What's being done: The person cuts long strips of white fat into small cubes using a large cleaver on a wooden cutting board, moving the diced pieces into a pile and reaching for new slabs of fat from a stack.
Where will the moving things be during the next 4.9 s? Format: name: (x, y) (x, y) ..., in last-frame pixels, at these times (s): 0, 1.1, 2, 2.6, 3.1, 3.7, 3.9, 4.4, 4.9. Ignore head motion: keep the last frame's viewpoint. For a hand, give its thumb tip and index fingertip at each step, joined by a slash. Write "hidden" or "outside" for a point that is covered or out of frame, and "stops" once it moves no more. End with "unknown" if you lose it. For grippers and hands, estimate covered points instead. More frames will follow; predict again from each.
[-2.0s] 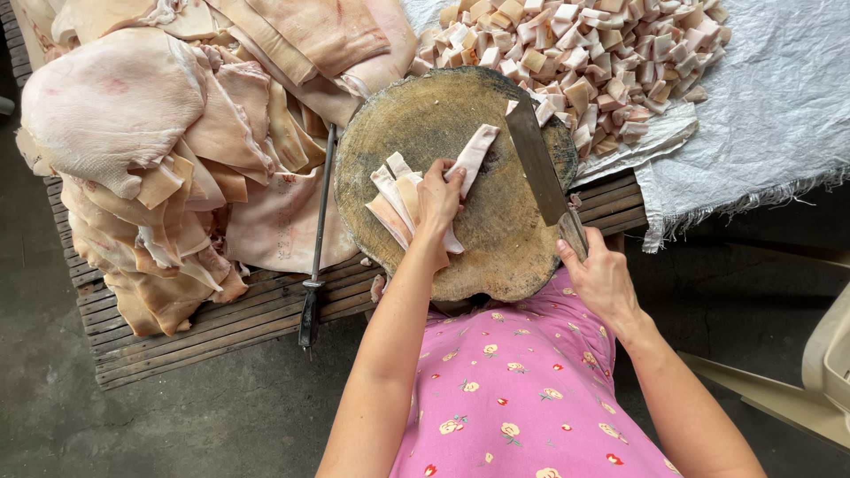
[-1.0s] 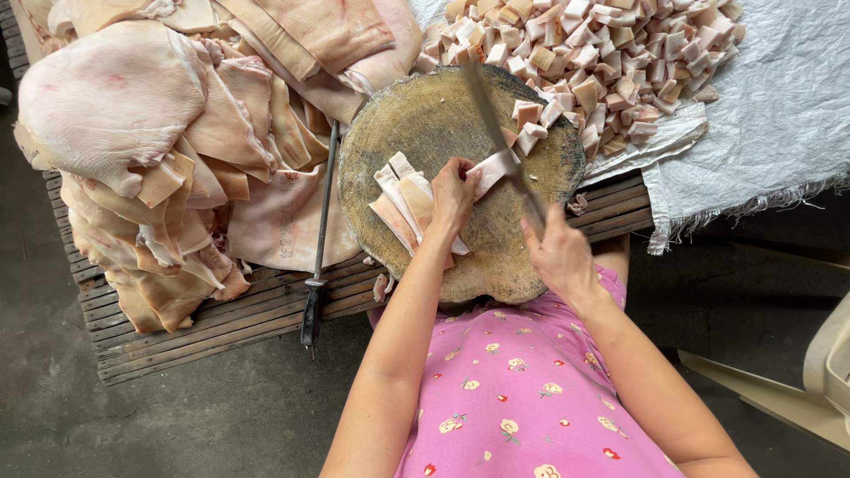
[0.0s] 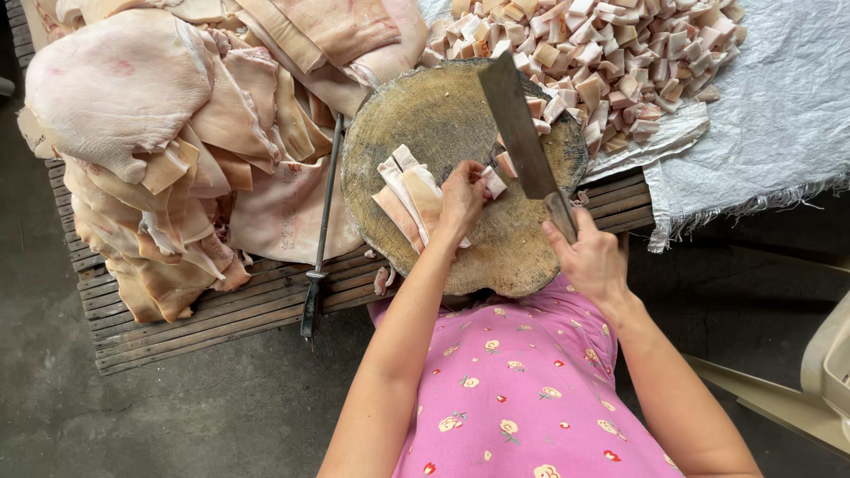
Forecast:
large cleaver: (523, 143) (554, 185) (521, 130) (527, 119) (569, 97) (549, 102) (510, 178) (490, 187) (572, 132)
strip of white fat: (425, 197) (490, 178) (488, 185) (490, 189) (497, 188) (501, 186) (501, 193) (491, 195) (490, 183)
left hand: (482, 179)/(484, 171) (469, 181)/(460, 169) (448, 201)/(444, 197) (461, 197)/(454, 194) (471, 195)/(465, 193) (479, 190)/(474, 190) (479, 189)/(474, 187) (478, 192)/(475, 191) (496, 196)/(454, 161)
right hand: (546, 225)/(560, 217) (574, 252)/(592, 245) (540, 229)/(559, 217) (539, 222)/(559, 211) (566, 218)/(586, 210) (551, 226)/(571, 219) (529, 238)/(550, 234) (516, 247)/(535, 234) (570, 214)/(577, 220)

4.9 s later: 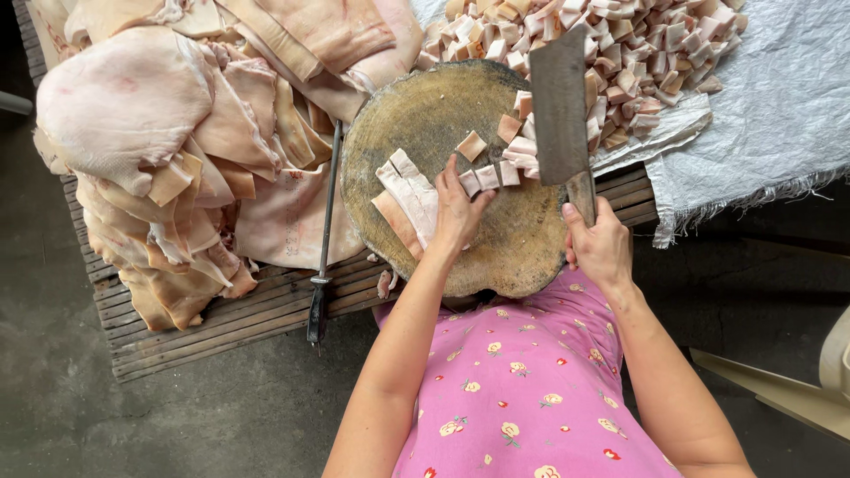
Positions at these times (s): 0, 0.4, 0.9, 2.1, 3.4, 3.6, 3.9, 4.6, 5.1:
large cleaver: (564, 126) (594, 130) (668, 49) (566, 158) (561, 157) (565, 105) (520, 160) (523, 144) (506, 157)
strip of white fat: (420, 189) (420, 189) (420, 189) (431, 213) (491, 180) (488, 178) (485, 183) (482, 187) (479, 189)
left hand: (492, 192)/(449, 158) (535, 157)/(507, 97) (562, 154)/(549, 94) (420, 166)/(409, 162) (446, 189)/(440, 181) (439, 194)/(432, 184) (436, 195)/(429, 187) (453, 195)/(445, 187) (457, 193)/(449, 188)
right hand: (565, 208)/(573, 214) (568, 209)/(579, 216) (625, 150)/(632, 159) (569, 237)/(586, 233) (568, 227)/(585, 216) (571, 219)/(591, 200) (538, 219)/(557, 207) (548, 217)/(566, 208) (530, 224)/(547, 221)

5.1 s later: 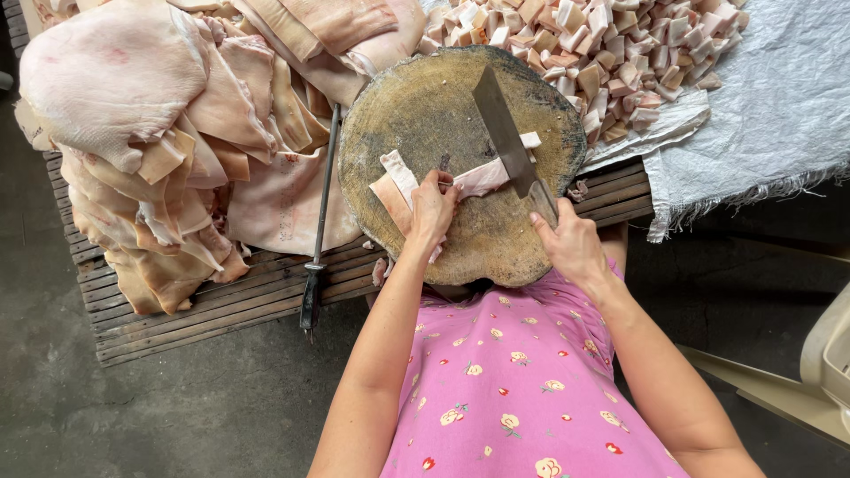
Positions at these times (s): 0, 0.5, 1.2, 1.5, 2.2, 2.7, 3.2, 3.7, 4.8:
large cleaver: (510, 146) (496, 156) (491, 151) (474, 123) (590, 129) (597, 141) (586, 129) (570, 141) (542, 113)
strip of white fat: (482, 178) (485, 177) (479, 179) (481, 172) (522, 142) hidden hidden hidden hidden
strip of white fat: (402, 179) (402, 179) (402, 179) (402, 179) (402, 179) (402, 179) (402, 179) (510, 165) (490, 176)
left hand: (458, 183)/(450, 179) (461, 184)/(454, 180) (465, 185)/(461, 179) (464, 186)/(458, 180) (533, 173)/(503, 127) (567, 38)/outside (406, 164)/(372, 167) (503, 155)/(504, 142) (453, 186)/(448, 181)
right hand: (533, 214)/(550, 212) (518, 222)/(539, 215) (519, 224)/(535, 220) (502, 223)/(519, 210) (577, 209)/(595, 214) (579, 218)/(590, 226) (578, 210)/(588, 217) (569, 223)/(589, 220) (567, 208)/(580, 196)

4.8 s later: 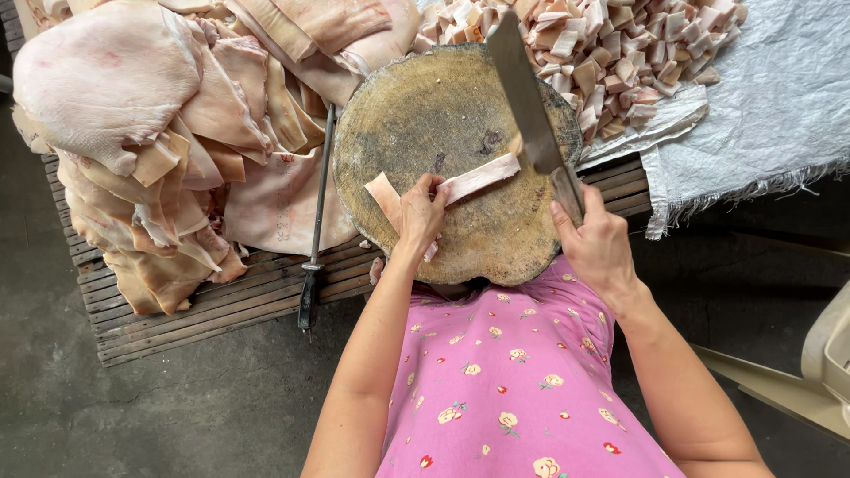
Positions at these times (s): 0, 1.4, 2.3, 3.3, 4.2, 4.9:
large cleaver: (531, 113) (476, 162) (516, 127) (584, 134) (535, 150) (517, 159)
strip of white fat: (479, 177) (472, 181) (462, 188) hidden hidden hidden
strip of white fat: (388, 202) (388, 202) (388, 202) (388, 202) (469, 141) (479, 191)
left hand: (446, 186)/(441, 181) (456, 185)/(455, 185) (472, 191)/(455, 170) (409, 113)/(403, 98) (459, 169)/(468, 143) (454, 210)/(452, 181)
right hand: (557, 208)/(571, 195) (503, 225)/(521, 218) (535, 218)/(541, 215) (570, 214)/(582, 217) (545, 228)/(565, 213) (536, 232)/(551, 219)

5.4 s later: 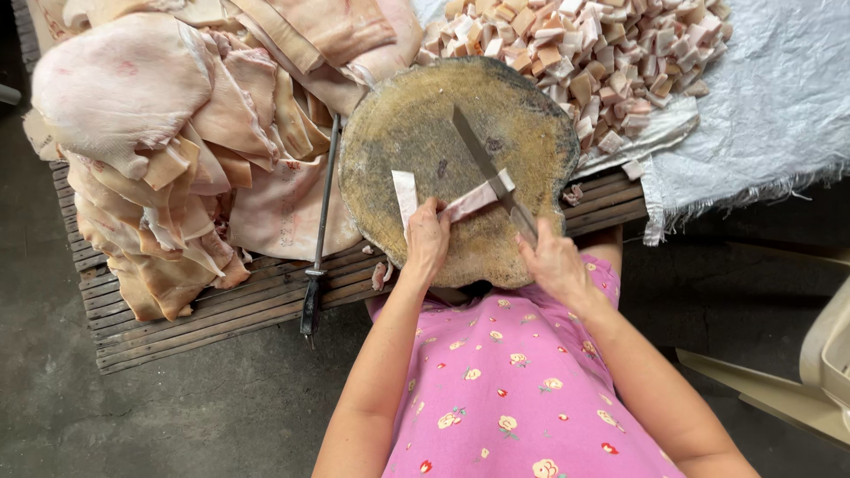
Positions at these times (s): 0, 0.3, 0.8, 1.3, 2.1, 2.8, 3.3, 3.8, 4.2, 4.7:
large cleaver: (491, 173) (508, 109) (520, 148) (486, 167) (499, 142) (526, 160) (524, 156) (487, 178) (524, 114) (518, 108)
strip of white fat: (406, 202) (406, 202) (406, 202) (406, 202) (406, 202) (434, 187) (470, 193) (463, 204) (468, 192) (467, 188)
left hand: (448, 209)/(444, 208) (457, 203)/(452, 200) (455, 204)/(456, 202) (464, 192)/(461, 189) (457, 194)/(449, 176) (437, 185)/(425, 174) (433, 204)/(430, 197) (429, 218)/(424, 214) (441, 202)/(437, 200) (448, 199)/(446, 195)
right hand: (515, 235)/(533, 227) (531, 227)/(546, 212) (538, 225)/(546, 225) (510, 230)/(526, 221) (525, 231)/(540, 219) (543, 230)/(557, 222) (537, 227)/(552, 220) (512, 236)/(530, 224) (535, 219)/(553, 212) (535, 216)/(552, 209)

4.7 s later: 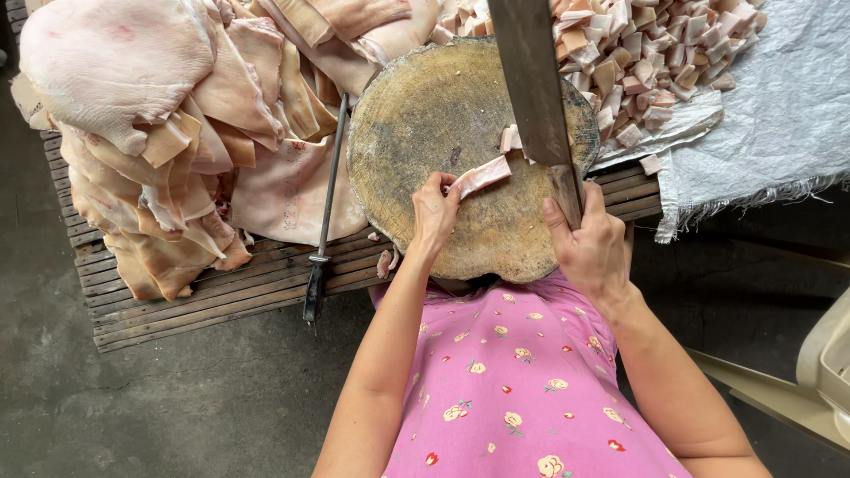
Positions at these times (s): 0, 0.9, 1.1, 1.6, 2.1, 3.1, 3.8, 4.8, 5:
large cleaver: (538, 96) (490, 157) (495, 120) (488, 152) (613, 133) (540, 109) (531, 151) (535, 153) (545, 167)
strip of white fat: (479, 177) (484, 174) (479, 177) (470, 183) (535, 150) hidden hidden hidden hidden
rounded pale slab of pork fat: (117, 61) (117, 61) (117, 61) (117, 61) (117, 61) (117, 61) (115, 45) (316, 114) (429, 140)
left hand: (457, 187)/(454, 183) (459, 182)/(460, 176) (459, 184)/(461, 178) (460, 183)/(460, 179) (544, 171)/(499, 112) (369, 154)/(370, 145) (185, 110)/(147, 57) (282, 80)/(279, 51) (348, 76)/(346, 64)
right hand: (548, 210)/(566, 203) (514, 225)/(532, 219) (527, 220)/(542, 209) (518, 226)/(530, 224) (583, 215)/(591, 222) (550, 202)/(559, 198) (547, 224)/(567, 216) (545, 226)/(565, 210) (546, 222)/(566, 205)

